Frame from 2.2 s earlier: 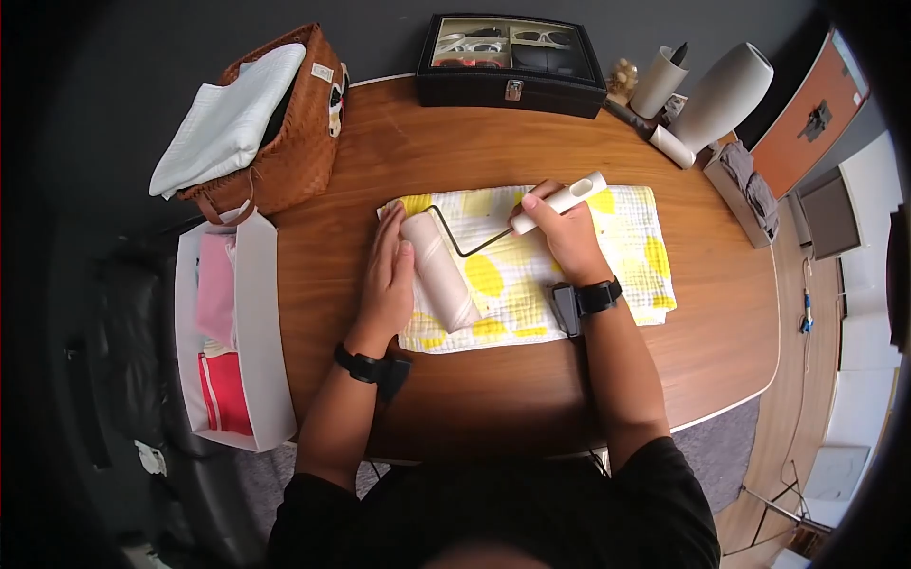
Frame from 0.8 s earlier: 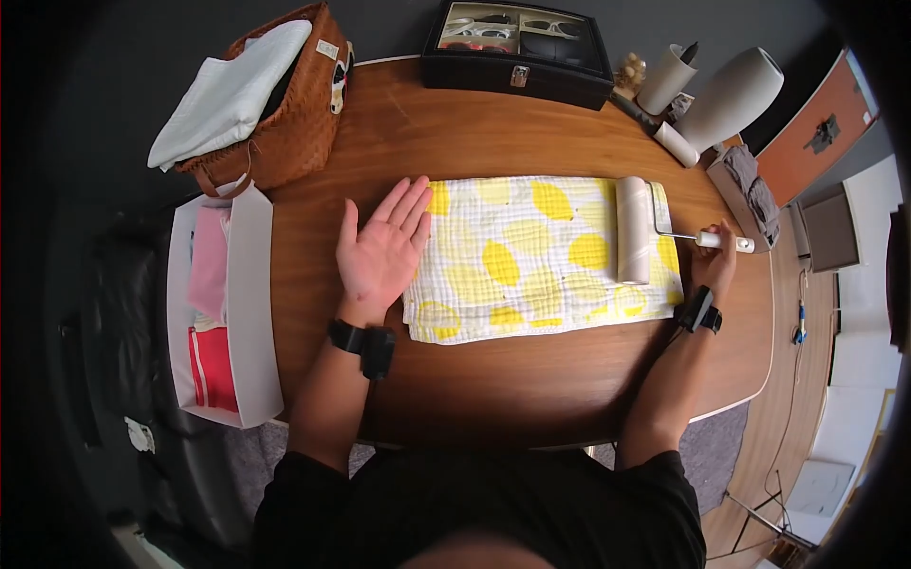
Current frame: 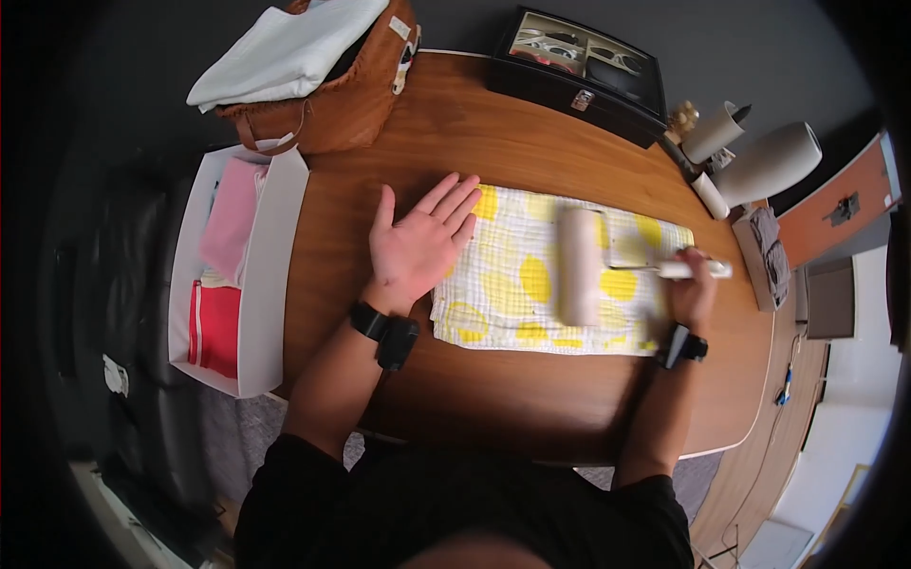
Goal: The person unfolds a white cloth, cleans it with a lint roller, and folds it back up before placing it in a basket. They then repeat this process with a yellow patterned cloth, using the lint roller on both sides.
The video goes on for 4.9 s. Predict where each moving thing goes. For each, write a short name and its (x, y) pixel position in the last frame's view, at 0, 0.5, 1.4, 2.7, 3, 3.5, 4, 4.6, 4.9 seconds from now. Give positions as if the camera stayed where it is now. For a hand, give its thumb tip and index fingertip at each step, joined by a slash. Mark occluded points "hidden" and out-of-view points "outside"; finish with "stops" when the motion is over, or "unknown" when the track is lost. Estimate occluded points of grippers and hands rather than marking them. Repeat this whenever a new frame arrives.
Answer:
large lint roller with white handle: (578, 266) (633, 274) (641, 273) (648, 271) (672, 282) (634, 273) (667, 281) (637, 271) (542, 260)
left hand: (385, 183)/(460, 176) (437, 195)/(467, 182) (419, 190)/(437, 187) (369, 176)/(386, 217) (364, 174)/(387, 222) (374, 175)/(392, 219) (370, 174)/(387, 218) (372, 175)/(398, 227) (368, 174)/(400, 224)
right hand: (692, 255)/(688, 254) (726, 278)/(717, 281) (745, 281)/(740, 277) (749, 282)/(739, 285) (760, 290)/(748, 297) (744, 278)/(730, 284) (757, 283)/(746, 295) (744, 275)/(732, 282) (695, 267)/(685, 262)

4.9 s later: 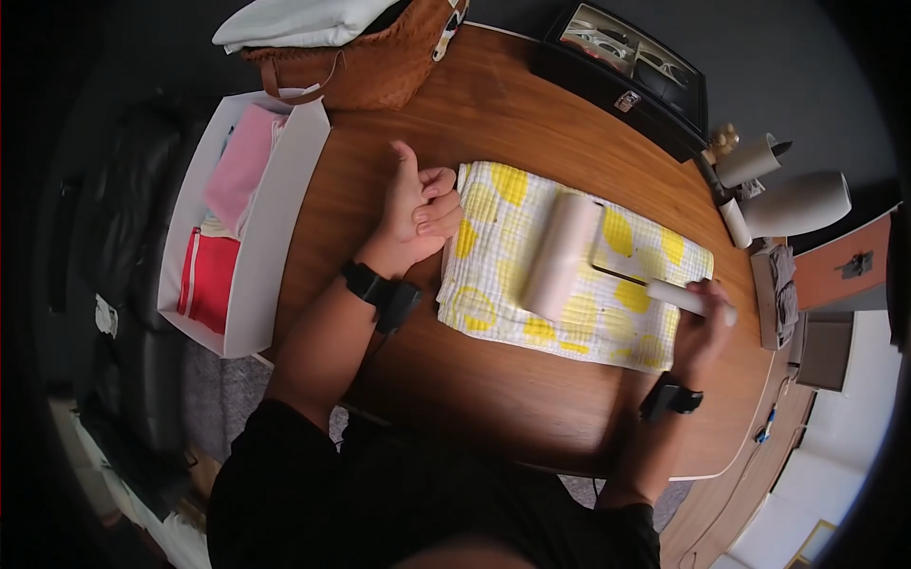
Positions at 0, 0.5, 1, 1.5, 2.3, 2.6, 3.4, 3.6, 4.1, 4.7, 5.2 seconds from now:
large lint roller with white handle: (562, 256) (600, 263) (594, 263) (555, 259) (590, 261) (534, 256) (525, 256) (588, 264) (533, 257) (511, 259) (532, 259)
left hand: (395, 137)/(422, 195) (393, 138)/(422, 195) (420, 142)/(433, 197) (439, 147)/(449, 189) (456, 156)/(454, 192) (444, 149)/(449, 196) (435, 143)/(443, 194) (418, 137)/(435, 193) (387, 137)/(442, 196) (388, 144)/(438, 199) (415, 145)/(424, 211)
right hand: (715, 292)/(706, 285) (728, 261)/(715, 259) (727, 258)/(712, 269) (701, 253)/(681, 262) (721, 254)/(705, 260) (686, 247)/(668, 260) (680, 249)/(657, 250) (723, 262)/(712, 255) (682, 249)/(662, 256) (663, 254)/(650, 264) (691, 261)/(665, 263)

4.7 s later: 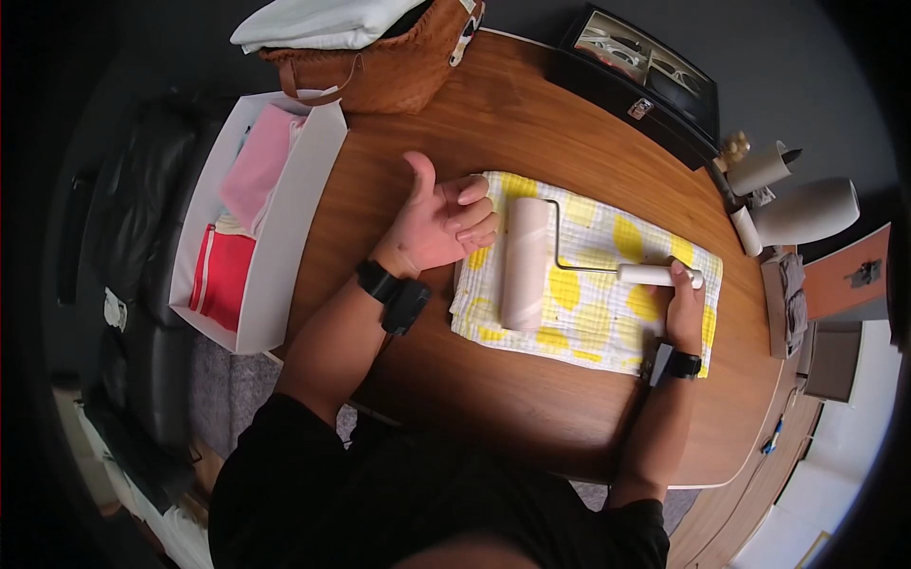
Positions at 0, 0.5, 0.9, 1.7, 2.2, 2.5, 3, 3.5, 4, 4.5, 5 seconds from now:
large lint roller with white handle: (525, 265) (546, 264) (584, 270) (555, 265) (568, 267) (617, 276) (602, 272) (623, 278) (608, 276) (642, 277) (728, 337)
left hand: (407, 147)/(456, 203) (434, 149)/(442, 214) (453, 153)/(451, 212) (482, 173)/(481, 214) (463, 165)/(478, 212) (456, 160)/(471, 204) (500, 195)/(485, 207) (504, 203)/(491, 209) (508, 206)/(491, 212) (508, 207)/(492, 215) (506, 213)/(491, 187)
right hand: (675, 261)/(662, 271) (702, 269)/(677, 270) (721, 267)/(700, 275) (704, 261)/(684, 269) (708, 263)/(692, 267) (735, 268)/(722, 280) (731, 266)/(713, 269) (741, 273)/(724, 282) (737, 274)/(725, 274) (750, 292)/(738, 296) (783, 381)/(778, 377)

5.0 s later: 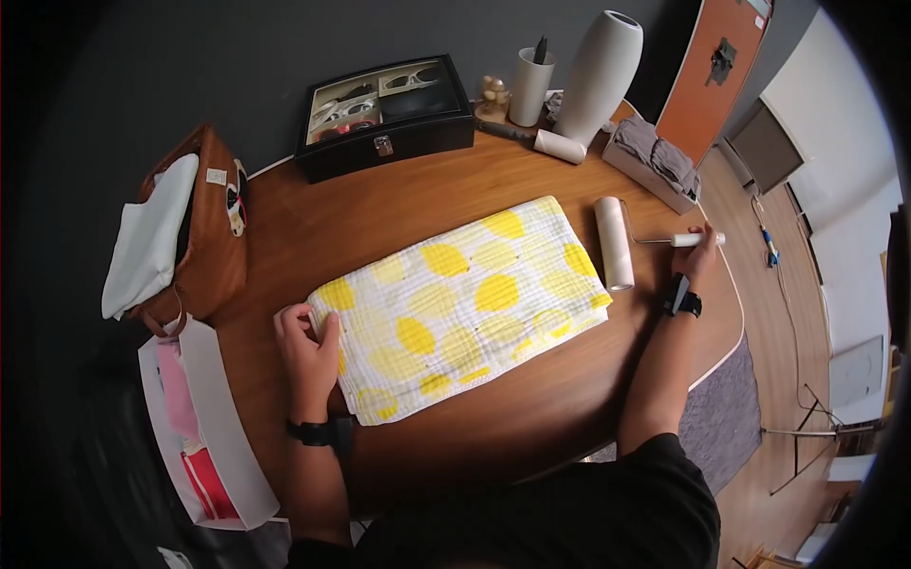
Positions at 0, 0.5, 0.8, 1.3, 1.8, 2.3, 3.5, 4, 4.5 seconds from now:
white cloth with yellow lemon pattern: (458, 307) (452, 306) (425, 311) (407, 331) (460, 306) (452, 303) (410, 294) (396, 295) (396, 295)
large lint roller with white handle: (615, 243) (611, 242) (611, 242) (611, 242) (611, 242) (611, 242) (611, 242) (613, 233) (562, 233)
left hand: (332, 320)/(309, 310) (327, 316)/(312, 309) (294, 315)/(287, 304) (315, 244)/(335, 215) (428, 268)/(407, 237) (386, 254)/(367, 253) (353, 324)/(353, 322) (348, 328)/(335, 313) (357, 342)/(327, 311)
right hand: (708, 223)/(702, 224) (704, 229)/(694, 260) (544, 272)/(541, 266) (471, 314)/(459, 307) (543, 243)/(526, 228) (511, 281)/(504, 248) (627, 230)/(624, 214) (665, 236)/(675, 231) (649, 281)/(655, 255)

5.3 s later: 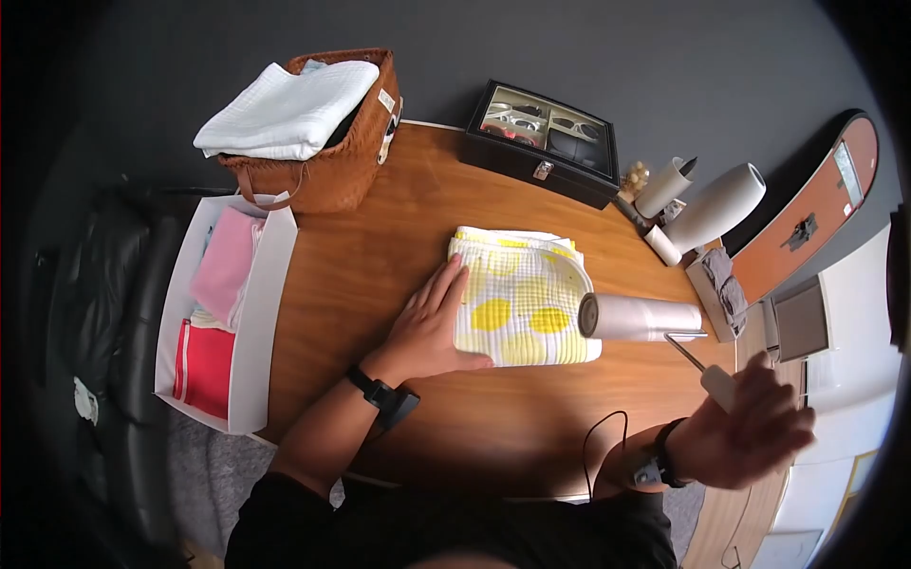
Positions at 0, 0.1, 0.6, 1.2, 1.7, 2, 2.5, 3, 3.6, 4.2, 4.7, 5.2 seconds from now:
large lint roller with white handle: (641, 317) (612, 324) (531, 273) (519, 260) (547, 318) (517, 266) (573, 342) (580, 323) (542, 329) (477, 310) (463, 221) (495, 293)
left hand: (485, 360)/(461, 269) (484, 360)/(459, 266) (484, 359)/(450, 261) (485, 355)/(450, 260) (486, 359)/(453, 262) (486, 356)/(451, 261) (482, 356)/(450, 261) (482, 354)/(451, 261) (473, 345)/(450, 258) (431, 301)/(439, 251) (436, 288)/(413, 253) (464, 319)/(435, 266)
right hand: (805, 430)/(756, 432) (789, 415)/(745, 420) (593, 263)/(593, 297) (584, 228)/(580, 268) (638, 292)/(621, 325) (573, 235)/(570, 271) (674, 325)/(657, 362) (727, 326)/(692, 367) (617, 269)/(623, 284) (545, 300)/(536, 340) (456, 226)/(461, 247) (567, 330)/(557, 357)

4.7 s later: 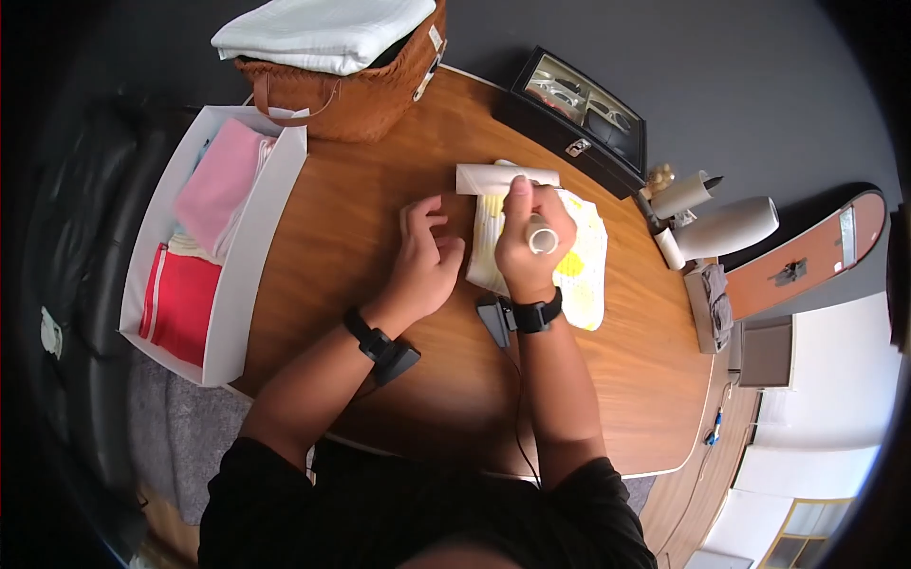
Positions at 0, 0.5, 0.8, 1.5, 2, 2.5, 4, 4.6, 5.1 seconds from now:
white cloth with yellow lemon pattern: (572, 253) (572, 253) (572, 253) (572, 253) (572, 253) (572, 253) (555, 278) (542, 278) (557, 279)
large lint roller with white handle: (503, 179) (530, 260) (537, 254) (552, 261) (572, 316) (579, 313) (591, 390) (576, 378) (586, 381)
left hand: (459, 244)/(442, 202) (483, 282)/(467, 220) (483, 286)/(473, 219) (492, 307)/(475, 215) (488, 321)/(496, 231) (488, 311)/(515, 255) (492, 255)/(495, 252) (481, 299)/(467, 264) (479, 313)/(496, 264)
right hand: (516, 182)/(513, 206) (621, 315)/(599, 340) (622, 301)/(603, 330) (613, 316)/(597, 338) (620, 380)/(604, 393) (648, 328)/(631, 357) (677, 441)/(661, 450) (683, 393)/(659, 398) (653, 384)/(671, 381)

